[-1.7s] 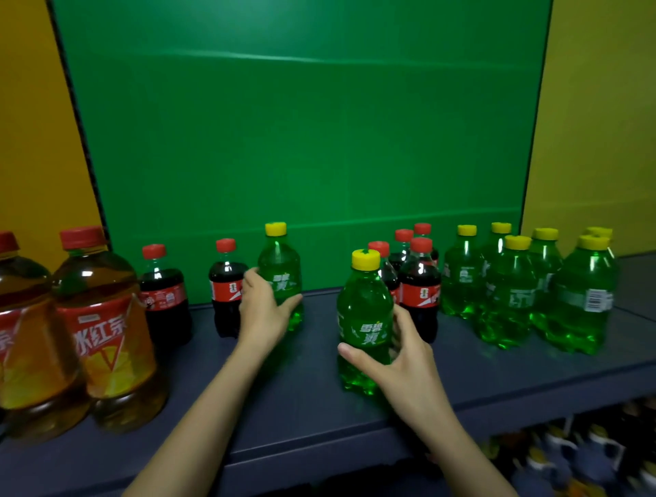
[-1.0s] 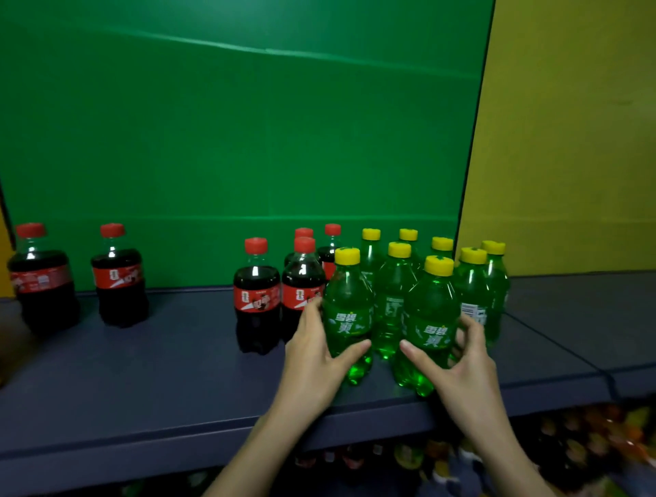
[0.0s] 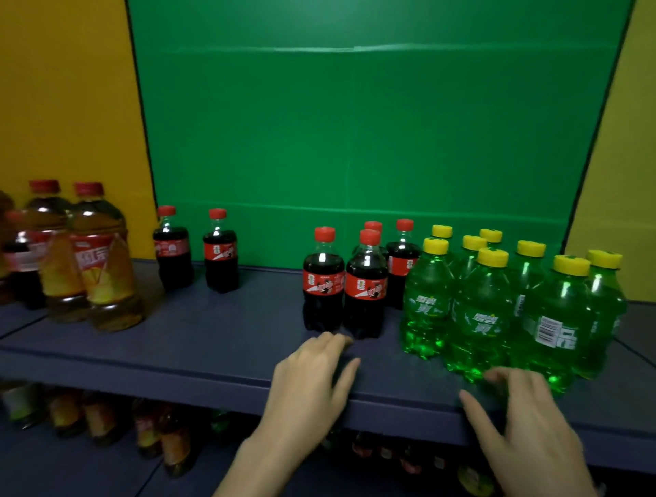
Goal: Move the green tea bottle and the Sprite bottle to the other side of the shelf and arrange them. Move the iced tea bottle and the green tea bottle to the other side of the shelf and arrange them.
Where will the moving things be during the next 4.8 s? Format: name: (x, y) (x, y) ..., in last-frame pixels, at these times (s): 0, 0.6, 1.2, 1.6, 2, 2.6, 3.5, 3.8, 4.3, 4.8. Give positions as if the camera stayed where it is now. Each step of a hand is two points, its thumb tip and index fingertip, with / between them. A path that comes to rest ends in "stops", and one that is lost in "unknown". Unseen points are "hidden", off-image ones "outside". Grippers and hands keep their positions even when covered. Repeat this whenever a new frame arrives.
iced tea bottle with red cap: (54, 254) (54, 254) (54, 254) (54, 254) (71, 251) outside outside outside outside outside
iced tea bottle with red cap: (105, 258) (105, 258) (105, 258) (105, 258) (108, 255) outside outside outside outside outside
left hand: (362, 348)/(360, 328) outside outside outside (72, 277)/(70, 246) outside outside outside outside outside
right hand: (452, 393)/(471, 368) (15, 458)/(14, 445) outside (9, 307)/(30, 280) (60, 284)/(127, 248) outside/(18, 256) outside outside outside outside

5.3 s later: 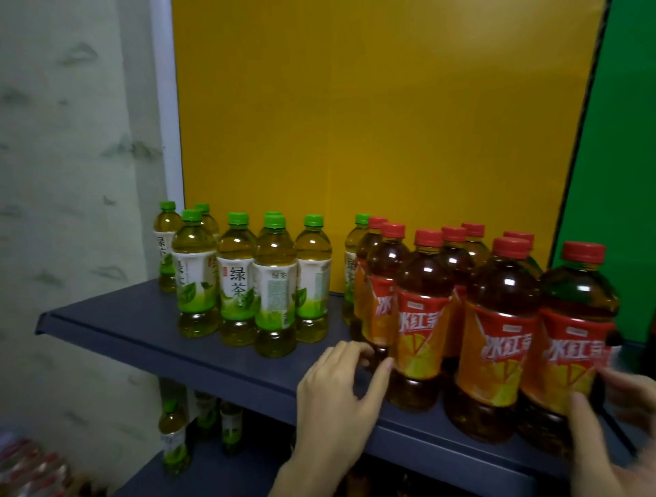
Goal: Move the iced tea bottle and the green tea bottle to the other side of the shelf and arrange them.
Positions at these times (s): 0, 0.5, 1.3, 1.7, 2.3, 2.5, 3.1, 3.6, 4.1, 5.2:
green tea bottle with green cap: (166, 247) (166, 247) (166, 247) (171, 247) (167, 247) (169, 249) (150, 217) stops
green tea bottle with green cap: (208, 225) (208, 225) (208, 225) (198, 246) (198, 250) (198, 252) (189, 247) stops
green tea bottle with green cap: (196, 274) (196, 274) (196, 274) (196, 274) (196, 274) (196, 274) (196, 274) (202, 276) (160, 266) (131, 254)
green tea bottle with green cap: (237, 280) (237, 280) (237, 280) (237, 280) (237, 280) (237, 280) (237, 280) (235, 278) (214, 274) (159, 258)
left hand: (397, 362)/(382, 353) (139, 354)/(137, 368) (139, 280)/(135, 270) (179, 269)/(173, 254) (170, 269)/(171, 254) (170, 273)/(171, 255) (153, 271)/(153, 243) (185, 307)/(198, 276) (141, 294)/(168, 267) (130, 284)/(134, 259)
right hand: (561, 391)/(581, 354) (242, 377)/(232, 370) (129, 279)/(144, 248) (172, 258)/(211, 241) (178, 264)/(206, 247) (177, 266)/(207, 249) (125, 288)/(138, 265) (210, 304)/(243, 277) (180, 299)/(223, 278) (135, 283)/(162, 263)

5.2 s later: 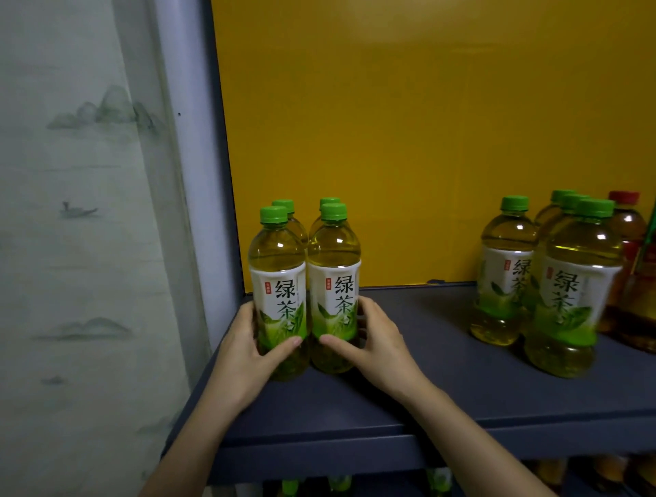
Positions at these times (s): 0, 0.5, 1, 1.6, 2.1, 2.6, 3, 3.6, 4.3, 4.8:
green tea bottle with green cap: (576, 289) (576, 289) (579, 289) (505, 282) (428, 263) (425, 261) (425, 244) stops
green tea bottle with green cap: (505, 272) (505, 272) (502, 271) (434, 274) (387, 264) (379, 262) (372, 223) stops
green tea bottle with green cap: (548, 241) (548, 241) (548, 241) (548, 241) (548, 241) (548, 241) (548, 241) outside (648, 280) (506, 286)
green tea bottle with green cap: (548, 213) (548, 213) (548, 213) (548, 213) (548, 213) (548, 213) (548, 213) (548, 213) (501, 265) (425, 289)
left hand: (306, 342)/(282, 299) (437, 342)/(431, 321) (522, 307)/(485, 276) (458, 305)/(416, 284) (404, 292)/(374, 272) (399, 294)/(365, 267) (481, 296)/(483, 283) (558, 286)/(506, 258) (541, 296)/(497, 276) (469, 330)/(418, 295)
right hand: (318, 338)/(335, 295) (524, 309)/(539, 281) (551, 328)/(593, 283) (497, 319)/(506, 272) (426, 292)/(437, 260) (432, 290)/(437, 258) (557, 280)/(608, 246) (602, 320)/(625, 279) (608, 324)/(612, 289) (491, 334)/(491, 298)

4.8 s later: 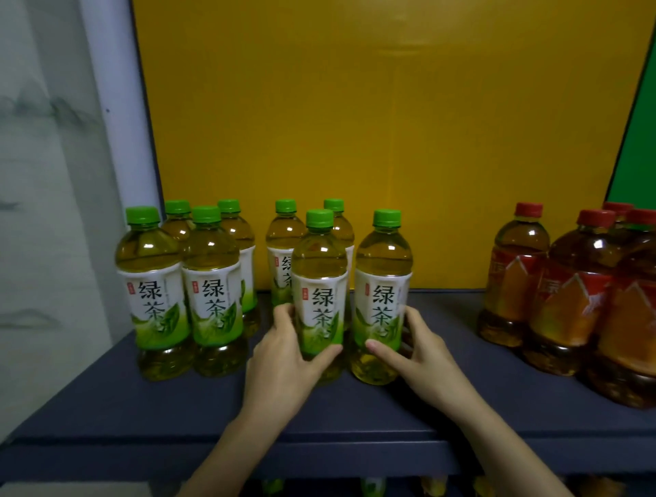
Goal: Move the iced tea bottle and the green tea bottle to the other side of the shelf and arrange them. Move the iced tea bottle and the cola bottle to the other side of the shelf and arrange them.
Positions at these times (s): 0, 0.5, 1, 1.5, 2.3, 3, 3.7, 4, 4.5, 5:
iced tea bottle with red cap: (633, 313) (633, 313) (633, 313) (633, 313) outside (609, 304) (564, 301) stops
iced tea bottle with red cap: (574, 292) (574, 292) (574, 292) (574, 292) (558, 289) (481, 285) (450, 271) (449, 268) (441, 265) (448, 225)
iced tea bottle with red cap: (516, 275) (516, 275) (516, 275) (516, 275) (516, 275) (516, 275) (504, 268) (490, 271) (488, 250) (486, 230)
green tea bottle with green cap: (380, 297) (338, 289) stops
green tea bottle with green cap: (320, 295) (285, 291) stops
left hand: (342, 340)/(300, 302) (309, 338)/(265, 300) (321, 332)/(310, 311) (518, 337)/(511, 330) (590, 331)/(543, 298) (507, 325)/(480, 288) (471, 309)/(448, 277) (467, 305)/(450, 275) (458, 299)/(438, 272) (488, 286)/(479, 271)
right hand: (367, 345)/(376, 309) (324, 332)/(343, 292) (382, 329)/(386, 307) (612, 332)/(606, 311) outside (614, 356)/(598, 299) (539, 292)/(520, 294) (518, 306)/(537, 311) unknown

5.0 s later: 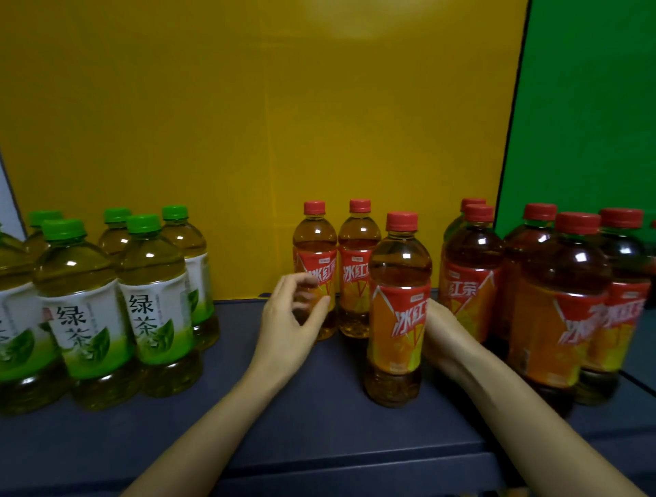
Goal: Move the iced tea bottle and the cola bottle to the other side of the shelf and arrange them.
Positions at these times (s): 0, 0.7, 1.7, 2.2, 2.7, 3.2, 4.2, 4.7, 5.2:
iced tea bottle with red cap: (398, 307) (356, 301) (314, 288) stops
iced tea bottle with red cap: (473, 284) (467, 286) (366, 286) stops
iced tea bottle with red cap: (456, 227) (456, 227) (456, 227) (456, 227) (456, 227) (459, 270) (414, 266) (412, 264) (412, 261)
iced tea bottle with red cap: (521, 261) (521, 261) (521, 261) (521, 261) (521, 261) (499, 242) (465, 271) (457, 267) (449, 263)
left hand: (330, 295)/(320, 279) (381, 352)/(354, 307) (331, 339)/(310, 297) (320, 321)/(286, 282) (460, 316)/(462, 293) (476, 291)/(455, 260) (438, 283)/(397, 262) (429, 283)/(398, 260) (433, 288)/(386, 258)
right hand: (387, 287)/(378, 291) (438, 329)/(487, 282) (347, 322)/(370, 277) (372, 332)/(392, 291) (632, 245)/(619, 232) (554, 213)/(519, 216) (489, 237)/(454, 221) unknown

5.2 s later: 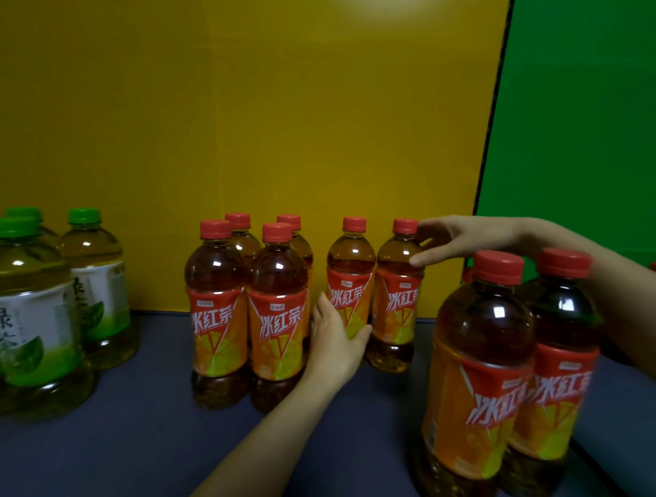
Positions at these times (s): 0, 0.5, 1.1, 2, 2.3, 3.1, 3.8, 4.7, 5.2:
iced tea bottle with red cap: (557, 371) (557, 371) (488, 367) (408, 320) stops
iced tea bottle with red cap: (482, 379) (482, 379) (390, 359) (348, 315) stops
iced tea bottle with red cap: (351, 289) (357, 249) (357, 249) (357, 249) (357, 249) (357, 249) (357, 249) hidden hidden
iced tea bottle with red cap: (397, 294) (399, 275) stops
small cola bottle with red cap: hidden hidden hidden (477, 335) (477, 335) (467, 323) (618, 347) outside outside
small cola bottle with red cap: hidden hidden (558, 368) (558, 368) (558, 368) (549, 359) outside outside outside
left hand: (372, 322)/(326, 282) (454, 410)/(427, 351) (419, 441)/(381, 366) (367, 368)/(329, 318) (382, 402)/(371, 352) (486, 359)/(445, 313) (655, 397)/(578, 327) outside/(625, 334) outside/(649, 338)
right hand: (417, 259)/(400, 239) outside/(586, 283) (486, 438)/(493, 345) (397, 361)/(425, 305) (462, 401)/(457, 362) (526, 405)/(510, 345) (639, 395)/(655, 346) outside outside

